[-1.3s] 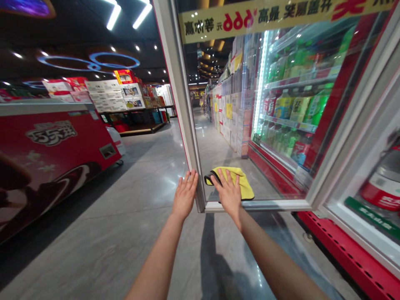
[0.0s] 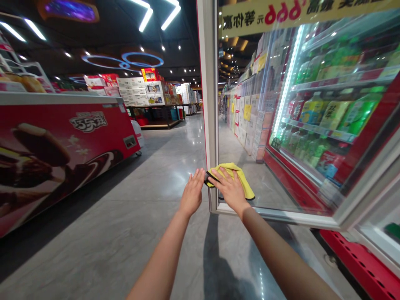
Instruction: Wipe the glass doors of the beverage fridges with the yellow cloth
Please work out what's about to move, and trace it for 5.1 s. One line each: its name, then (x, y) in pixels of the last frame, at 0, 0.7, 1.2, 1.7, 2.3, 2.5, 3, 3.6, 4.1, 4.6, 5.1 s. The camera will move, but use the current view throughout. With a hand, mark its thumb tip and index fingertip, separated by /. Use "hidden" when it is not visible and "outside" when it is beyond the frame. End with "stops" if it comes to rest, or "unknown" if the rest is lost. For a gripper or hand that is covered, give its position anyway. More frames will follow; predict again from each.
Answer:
yellow cloth with black trim: (231, 180) (231, 201) (237, 193) (240, 198) (243, 195) (249, 184) (274, 193) (282, 190) (304, 190) (323, 194) (331, 197)
red-framed glass fridge door with yellow banner: (288, 100) (285, 110) (288, 108) (291, 109) (296, 97) (293, 98) (293, 93) (279, 92) (266, 97) (254, 100) (257, 107)
left hand: (195, 189)/(204, 170) (203, 219)/(212, 201) (208, 209)/(219, 193) (206, 209)/(217, 194) (207, 208)/(217, 193) (208, 208)/(217, 193) (226, 196)/(234, 178) (244, 195)/(247, 177) (249, 195)/(266, 185) (253, 196)/(270, 188) (260, 197)/(279, 190)
right hand: (222, 185)/(208, 178) (224, 208)/(210, 201) (229, 199)/(219, 190) (233, 206)/(221, 199) (237, 200)/(223, 194) (241, 194)/(229, 186) (261, 198)/(249, 190) (274, 200)/(262, 192) (292, 198)/(282, 188) (309, 199)/(306, 187) (322, 196)/(345, 189)

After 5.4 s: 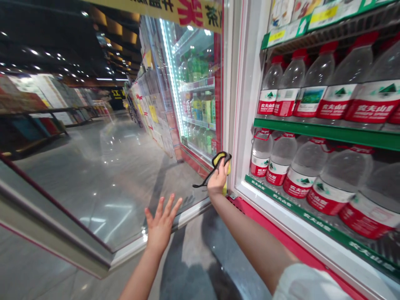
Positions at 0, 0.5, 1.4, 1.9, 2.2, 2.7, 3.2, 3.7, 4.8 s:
yellow cloth with black trim: (222, 166) (232, 163) (224, 188) (208, 196) (218, 194) (198, 210) (177, 224) (155, 247) (160, 213)
red-framed glass fridge door with yellow banner: (128, 121) (131, 120) (151, 127) (144, 129) (142, 128) (129, 116) (138, 120) (152, 126) (152, 121)
left hand: (165, 219)/(179, 200) (166, 216)/(179, 199) (166, 215)/(180, 200) (165, 215)/(179, 200) (166, 216)/(180, 200) (127, 238)/(143, 220) (99, 258)/(123, 233) (84, 273)/(118, 239) (77, 270)/(86, 240)
right hand: (217, 173)/(227, 160) (225, 169)/(234, 157) (213, 194)/(224, 185) (203, 199)/(212, 188) (209, 195)/(217, 186) (187, 212)/(193, 199) (169, 229)/(166, 214) (140, 266)/(126, 267) (156, 225)/(144, 216)

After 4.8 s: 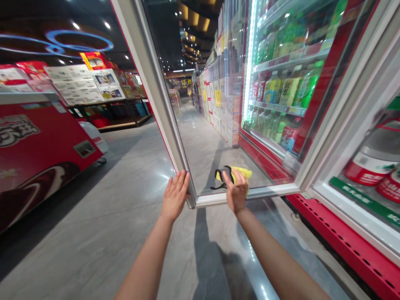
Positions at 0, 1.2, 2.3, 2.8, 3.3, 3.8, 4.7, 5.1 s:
yellow cloth with black trim: (233, 176) outside hidden hidden hidden hidden hidden hidden
red-framed glass fridge door with yellow banner: (244, 92) outside hidden hidden hidden hidden hidden hidden
left hand: (184, 191)/(190, 175) (131, 130)/(117, 90) unknown
right hand: (229, 184)/(222, 174) (103, 6)/outside unknown

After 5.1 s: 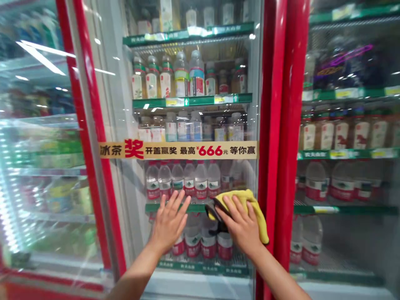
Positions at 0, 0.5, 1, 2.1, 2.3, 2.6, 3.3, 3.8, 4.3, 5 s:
yellow cloth with black trim: (240, 213) (234, 228) (252, 287) outside (273, 299) outside outside outside outside outside
left hand: (188, 212)/(192, 197) (197, 225)/(201, 209) (204, 225)/(203, 209) outside outside outside outside outside outside outside
right hand: (223, 214)/(212, 205) (227, 240)/(227, 216) (240, 291)/(252, 279) outside outside/(279, 296) outside/(273, 282) outside/(253, 296) outside outside/(260, 292) outside/(241, 299)

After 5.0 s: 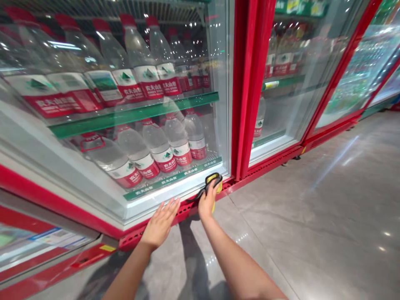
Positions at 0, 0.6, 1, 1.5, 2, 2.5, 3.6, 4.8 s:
yellow cloth with black trim: (212, 185) (201, 192) (227, 166) (218, 183) (219, 185) (206, 192) (173, 213) (133, 225)
left hand: (168, 221)/(181, 203) (156, 232)/(169, 211) (150, 233)/(165, 213) (153, 232)/(168, 212) (148, 240)/(163, 219) (138, 247)/(153, 224) (107, 268)/(123, 241) (74, 290)/(82, 255)
right hand: (207, 193)/(216, 177) (197, 205)/(202, 185) (218, 177)/(226, 160) (212, 193)/(202, 188) (213, 197)/(204, 200) (200, 205)/(190, 205) (167, 229)/(155, 229) (125, 245)/(107, 246)

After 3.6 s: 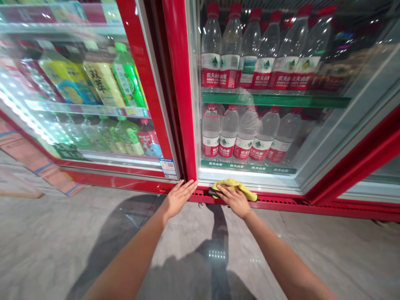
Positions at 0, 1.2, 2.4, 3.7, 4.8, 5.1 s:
yellow cloth with black trim: (233, 189) (206, 179) (214, 182) (247, 185) (266, 185) (302, 186)
left hand: (182, 197)/(198, 186) (166, 197)/(177, 179) (179, 191)/(190, 176) (199, 188)/(211, 177) (226, 187)/(243, 182) (234, 188)/(253, 185)
right hand: (224, 198)/(215, 192) (197, 190)/(187, 183) (205, 191)/(197, 186) (240, 192)/(230, 186) (261, 195)/(256, 179) (287, 193)/(304, 181)

